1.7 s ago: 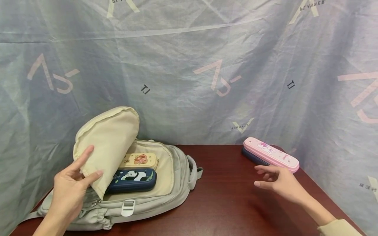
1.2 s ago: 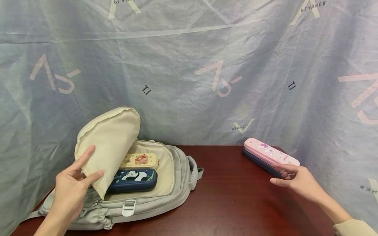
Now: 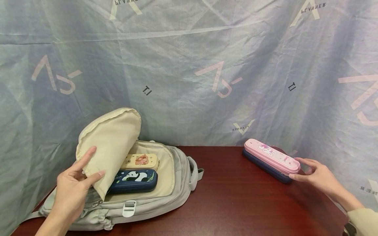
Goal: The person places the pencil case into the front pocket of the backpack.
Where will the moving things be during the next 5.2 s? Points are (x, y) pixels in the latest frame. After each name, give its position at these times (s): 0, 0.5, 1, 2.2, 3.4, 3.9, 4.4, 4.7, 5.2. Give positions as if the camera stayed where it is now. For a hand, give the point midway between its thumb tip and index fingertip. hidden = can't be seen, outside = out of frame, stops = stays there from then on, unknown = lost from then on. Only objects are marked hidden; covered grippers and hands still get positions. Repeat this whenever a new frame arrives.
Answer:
pink pencil case: (272, 157) (272, 156) (271, 156) (266, 163) (245, 169) (237, 166) (225, 161) (215, 159) (196, 157)
right hand: (295, 167) (292, 164) (293, 165) (286, 165) (268, 168) (260, 165) (248, 160) (236, 157) (217, 156)

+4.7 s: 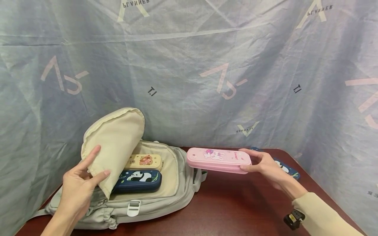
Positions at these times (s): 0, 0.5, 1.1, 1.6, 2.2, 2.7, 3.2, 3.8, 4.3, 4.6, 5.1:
pink pencil case: (219, 160) (200, 158) (178, 157) (164, 157) (153, 155) (151, 156) (149, 156) (147, 156) (147, 156) stops
right hand: (240, 159) (221, 157) (199, 154) (185, 154) (174, 153) (173, 153) (170, 154) (161, 153) (161, 153) (158, 153) (153, 154)

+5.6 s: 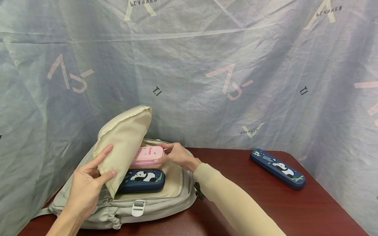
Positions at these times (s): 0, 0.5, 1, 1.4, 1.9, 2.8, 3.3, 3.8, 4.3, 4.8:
navy panda pencil case: (278, 169) (278, 169) (278, 169) (278, 169) (278, 169) (278, 169) (278, 168) (278, 168) (273, 172) (267, 174)
right hand: (156, 154) (154, 155) (156, 154) (172, 155) (215, 164) (280, 173) (294, 174) (293, 175) (292, 179) (288, 182)

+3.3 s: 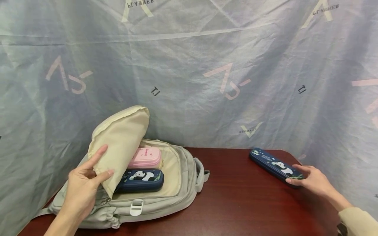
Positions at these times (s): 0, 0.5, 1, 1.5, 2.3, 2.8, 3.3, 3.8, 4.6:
navy panda pencil case: (276, 167) (276, 166) (270, 171) (264, 173) (256, 177) (250, 176) (250, 177) (249, 176) (246, 172)
right hand: (292, 172) (292, 174) (290, 178) (286, 180) (278, 181) (273, 180) (271, 179) (270, 176) (268, 171)

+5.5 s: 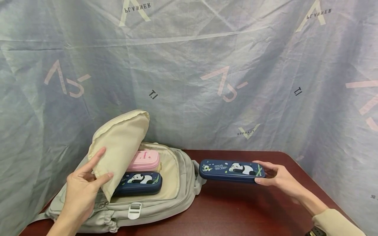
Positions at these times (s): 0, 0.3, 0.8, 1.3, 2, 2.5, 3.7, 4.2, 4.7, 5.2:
navy panda pencil case: (232, 170) (224, 170) (208, 171) (192, 173) (174, 173) (158, 175) (145, 176) (143, 176) (139, 175) (137, 175)
right hand: (255, 169) (247, 169) (232, 169) (215, 169) (197, 170) (182, 169) (162, 172) (163, 172) (155, 173) (150, 172)

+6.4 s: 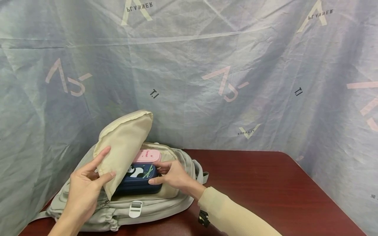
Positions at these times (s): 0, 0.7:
light grey backpack with cream-lined pocket flap: (122, 149) (142, 153)
left hand: (114, 159) (134, 170)
right hand: (150, 172) (184, 168)

